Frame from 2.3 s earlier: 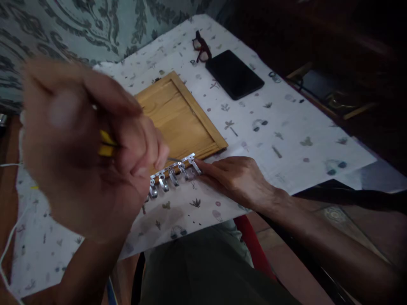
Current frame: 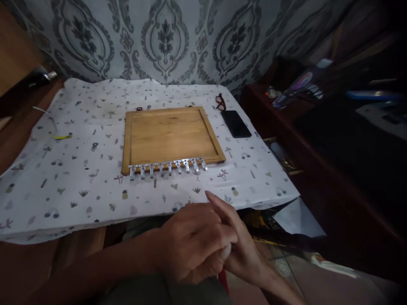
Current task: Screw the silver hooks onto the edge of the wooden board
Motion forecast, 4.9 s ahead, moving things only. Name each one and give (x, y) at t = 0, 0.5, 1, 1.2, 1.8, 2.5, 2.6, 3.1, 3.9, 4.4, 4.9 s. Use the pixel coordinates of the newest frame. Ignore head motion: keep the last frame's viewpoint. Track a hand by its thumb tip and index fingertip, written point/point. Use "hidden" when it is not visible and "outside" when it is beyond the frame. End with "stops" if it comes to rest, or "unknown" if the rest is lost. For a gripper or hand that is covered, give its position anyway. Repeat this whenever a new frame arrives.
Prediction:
yellow and black screwdriver: hidden (255, 181) (247, 159) (240, 155) (226, 151) (215, 149) (213, 149) (213, 150) (209, 151) (201, 142) (200, 130)
left hand: (233, 256)/(245, 253) (199, 171)/(187, 155) (201, 172)/(188, 160) (204, 173)/(191, 159) (199, 168)/(189, 161) (191, 172)/(183, 157) (191, 172)/(184, 157) (190, 170)/(184, 161) stops
right hand: (201, 242)/(209, 196) (236, 187)/(239, 167) (236, 164)/(234, 150) (231, 158)/(226, 147) (217, 157)/(216, 146) (205, 155)/(206, 144) (203, 154)/(204, 145) (202, 153)/(202, 146) (200, 154)/(200, 147) (192, 149)/(192, 142) (204, 111)/(195, 139)

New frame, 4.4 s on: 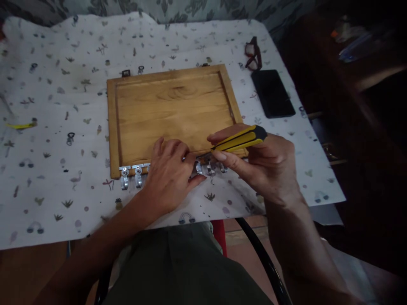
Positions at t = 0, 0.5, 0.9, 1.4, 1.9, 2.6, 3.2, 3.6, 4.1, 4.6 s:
yellow and black screwdriver: (228, 143) (242, 136) (223, 133) (226, 138) (228, 138) (229, 140) (300, 150) (293, 151) (283, 145) (268, 139)
left hand: (202, 174)/(193, 158) (203, 175)/(195, 158) (203, 175)/(192, 157) (202, 175)/(192, 159) (202, 174)/(193, 160) (202, 175)/(192, 159) (196, 179)/(183, 156) (188, 179)/(179, 159) (190, 177)/(181, 163) (189, 179)/(180, 159)

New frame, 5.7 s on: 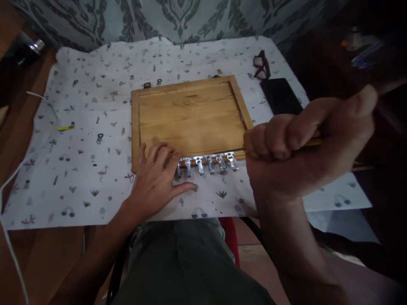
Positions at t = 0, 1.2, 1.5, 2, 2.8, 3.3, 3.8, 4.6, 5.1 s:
yellow and black screwdriver: (289, 145) (214, 145) (210, 144) (194, 146) (190, 152) (190, 150) (240, 154) (228, 189) (211, 205)
left hand: (196, 184)/(182, 157) (197, 178)/(185, 162) (196, 176)/(185, 162) (197, 178)/(185, 160) (197, 177)/(185, 164) (196, 177)/(184, 164) (196, 180)/(183, 162) (153, 174)/(156, 170) unknown

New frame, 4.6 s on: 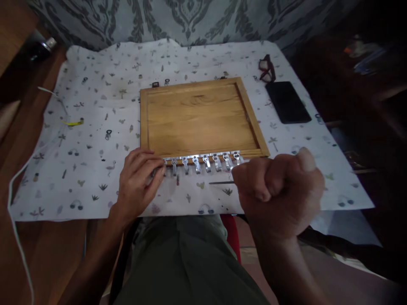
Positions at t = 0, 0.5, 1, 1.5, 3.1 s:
yellow and black screwdriver: (245, 180) (225, 198) (210, 199) (189, 195) (342, 188)
right hand: (288, 146)/(285, 198) (249, 183)/(253, 222) (231, 206)/(237, 234) (133, 218)/(153, 221) (383, 184)/(352, 199)

